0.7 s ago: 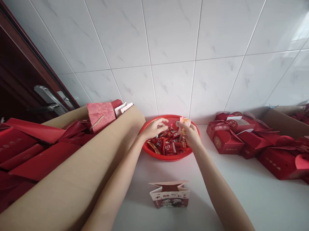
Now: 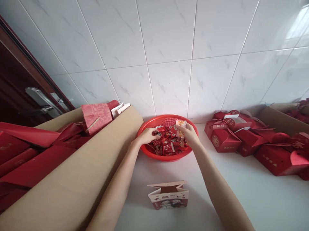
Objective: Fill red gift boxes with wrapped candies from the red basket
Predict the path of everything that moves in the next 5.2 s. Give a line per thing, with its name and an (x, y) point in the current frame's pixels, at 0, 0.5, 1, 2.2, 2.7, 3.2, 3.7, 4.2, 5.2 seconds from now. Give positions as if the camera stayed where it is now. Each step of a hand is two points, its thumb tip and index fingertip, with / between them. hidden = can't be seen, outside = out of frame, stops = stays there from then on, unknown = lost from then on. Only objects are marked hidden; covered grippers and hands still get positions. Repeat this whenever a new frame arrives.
orange and white candy packet: (181, 126) (176, 134) (182, 132) (189, 132) (187, 133) (185, 134) hidden hidden hidden
dark red wrapped candy: (156, 133) (163, 127) (177, 124) (188, 125) (184, 125) (179, 130) hidden hidden hidden
red and gold wrapped candy: hidden hidden hidden (173, 136) (168, 131) (172, 124) hidden hidden hidden
left hand: (162, 137)/(160, 134) (174, 130)/(170, 128) (170, 123)/(173, 125) (172, 138)/(170, 140) (167, 131)/(166, 134) (168, 123)/(167, 129) (156, 131)/(158, 131) (154, 148)/(155, 141) (164, 132)/(165, 130)
right hand: (174, 125)/(178, 125) (171, 123)/(173, 127) (179, 119)/(180, 121) (187, 118)/(190, 121) (184, 117)/(186, 122) (177, 123)/(178, 125) (176, 123)/(178, 127) stops

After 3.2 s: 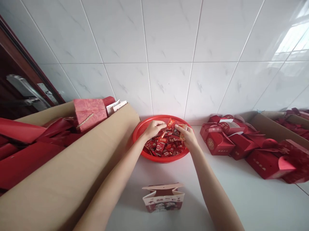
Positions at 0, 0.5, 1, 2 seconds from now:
left hand: (166, 124)/(164, 130) (152, 131)/(154, 131) (149, 148)/(150, 142) (161, 133)/(161, 130)

